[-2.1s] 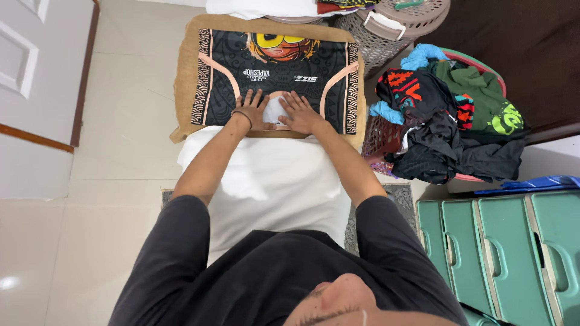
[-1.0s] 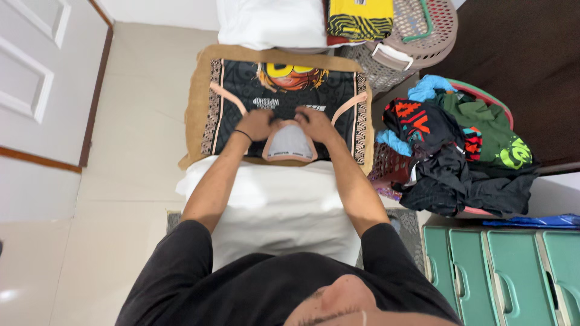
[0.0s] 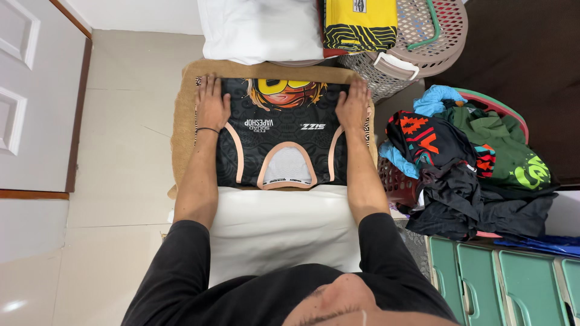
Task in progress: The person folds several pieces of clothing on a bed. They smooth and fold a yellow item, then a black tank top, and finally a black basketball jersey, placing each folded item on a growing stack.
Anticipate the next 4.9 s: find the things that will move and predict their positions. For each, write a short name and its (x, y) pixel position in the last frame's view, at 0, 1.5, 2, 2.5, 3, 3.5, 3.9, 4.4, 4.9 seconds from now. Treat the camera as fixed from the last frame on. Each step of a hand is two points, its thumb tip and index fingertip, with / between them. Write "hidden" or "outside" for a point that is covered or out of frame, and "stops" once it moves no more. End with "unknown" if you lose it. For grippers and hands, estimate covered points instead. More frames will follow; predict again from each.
left hand: (229, 95)/(218, 77) (262, 104)/(249, 83) (233, 101)/(217, 84) (240, 99)/(231, 79) (250, 105)/(245, 88) (251, 104)/(246, 88) (251, 105)/(246, 88) (265, 107)/(256, 85) (276, 115)/(270, 95)
right hand: (342, 94)/(354, 80) (285, 102)/(297, 80) (241, 98)/(253, 76) (249, 98)/(258, 80) (287, 94)/(298, 80) (332, 97)/(346, 82) (349, 91)/(357, 81) (303, 102)/(315, 84) (305, 105)/(316, 88)

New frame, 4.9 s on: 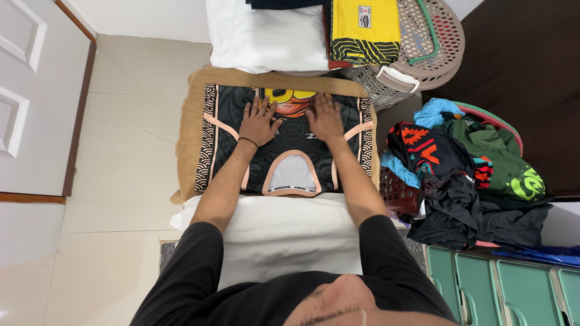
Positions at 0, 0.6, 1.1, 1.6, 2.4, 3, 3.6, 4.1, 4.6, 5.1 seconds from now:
left hand: (281, 121)/(275, 101) (249, 106)/(237, 88) (240, 105)/(227, 88) (272, 118)/(267, 98) (273, 121)/(269, 100) (277, 120)/(270, 101) (245, 106)/(232, 89) (241, 106)/(230, 89) (242, 106)/(229, 88) (272, 127)/(267, 118)
right hand: (308, 112)/(319, 96) (338, 110)/(351, 96) (346, 109)/(362, 97) (294, 115)/(302, 95) (268, 113)/(274, 93) (343, 106)/(359, 95) (282, 115)/(293, 95) (246, 115)/(254, 94) (244, 119)/(250, 100) (351, 116)/(362, 104)

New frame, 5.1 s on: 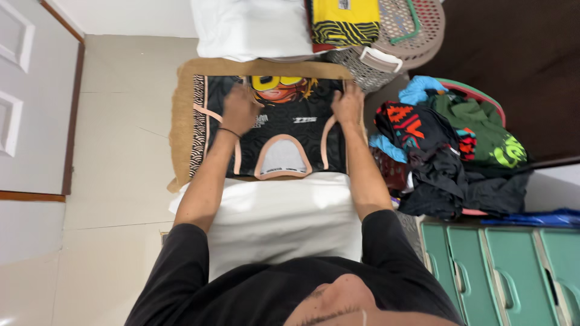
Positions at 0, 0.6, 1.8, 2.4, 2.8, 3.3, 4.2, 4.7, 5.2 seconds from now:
black basketball jersey with peach trim: (275, 124) (269, 125) (249, 121) (234, 120) (234, 121) (234, 119) (246, 105) (266, 107) (278, 106)
left hand: (259, 107)/(254, 98) (353, 178)/(361, 165) (218, 147)/(219, 144) (198, 155)/(189, 147) (194, 88)/(190, 79) (190, 80)/(193, 70) (276, 158)/(274, 150) (260, 147)/(247, 161) (259, 137)/(252, 131)
right hand: (337, 91)/(348, 79) (348, 99)/(356, 98) (223, 74)/(222, 64) (251, 83)/(251, 70) (256, 101)/(262, 82) (256, 99)/(265, 79) (292, 67)/(293, 69) (323, 87)/(320, 86) (338, 103)/(334, 99)

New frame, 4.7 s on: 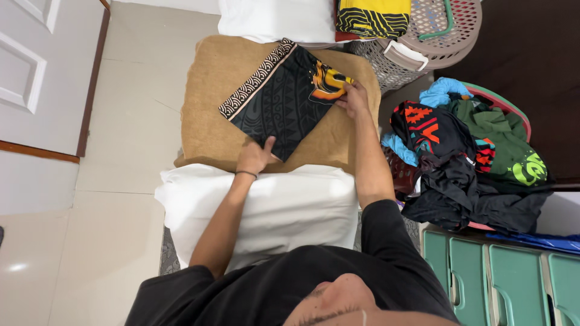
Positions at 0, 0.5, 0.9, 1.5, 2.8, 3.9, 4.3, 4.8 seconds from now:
black basketball jersey with peach trim: (285, 98) (297, 98) (301, 116) (295, 121) stops
left hand: (275, 138)/(259, 151) (274, 128)/(268, 121) (256, 133)/(243, 127) (268, 113)/(261, 94) (269, 110)/(262, 91) (291, 140)/(287, 115) (288, 129)/(286, 110) (285, 106)/(278, 85)
right hand: (346, 83)/(343, 83) (360, 102)/(356, 98) (351, 155)/(359, 146) (324, 104)/(334, 86) (327, 117)/(339, 99) (313, 130)/(325, 108) (291, 114)/(298, 94) (298, 97)/(307, 78)

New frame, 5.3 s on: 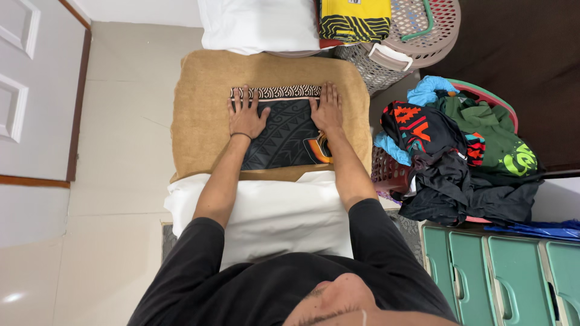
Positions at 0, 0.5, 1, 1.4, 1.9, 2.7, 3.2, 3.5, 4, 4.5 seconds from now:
black basketball jersey with peach trim: (282, 128) (282, 128) (290, 137) (289, 139) (285, 139) (285, 134) (256, 136) stops
left hand: (267, 110)/(255, 91) (244, 135)/(232, 141) (250, 143)/(241, 146) (248, 144)/(238, 143) (249, 150)/(240, 142) (243, 144)/(235, 142) (226, 122)/(233, 122) (237, 131)/(225, 117) (237, 133)/(228, 117) (235, 134)/(223, 118)
right hand: (312, 97)/(326, 84) (288, 121)/(292, 109) (266, 158)/(272, 132) (268, 160)/(273, 135) (319, 136)/(339, 123) (337, 127)/(341, 119) (236, 158)/(239, 139) (261, 160)/(264, 153) (270, 113)/(269, 107) (272, 86)/(277, 83)

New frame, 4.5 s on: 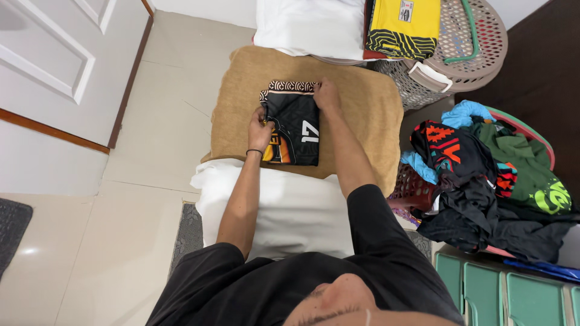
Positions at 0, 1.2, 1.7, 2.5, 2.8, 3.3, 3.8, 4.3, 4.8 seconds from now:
black basketball jersey with peach trim: (291, 123) (294, 126) (305, 118) (308, 118) (310, 115) (306, 113) (307, 114) (309, 113) (312, 112)
left hand: (272, 122)/(263, 106) (280, 91)/(266, 73) (280, 103)/(275, 100) (288, 104)/(279, 92) (290, 94)/(284, 86) (289, 91)/(283, 83) (279, 109)/(273, 108) (276, 124)/(268, 129) (296, 72)/(298, 66)
right hand: (314, 82)/(318, 80) (319, 150)/(318, 151) (343, 121)/(341, 120) (336, 106)/(353, 95) (335, 108)/(351, 95) (328, 109)/(340, 95) (325, 112)/(337, 95) (323, 130)/(333, 117) (337, 120)/(341, 112)

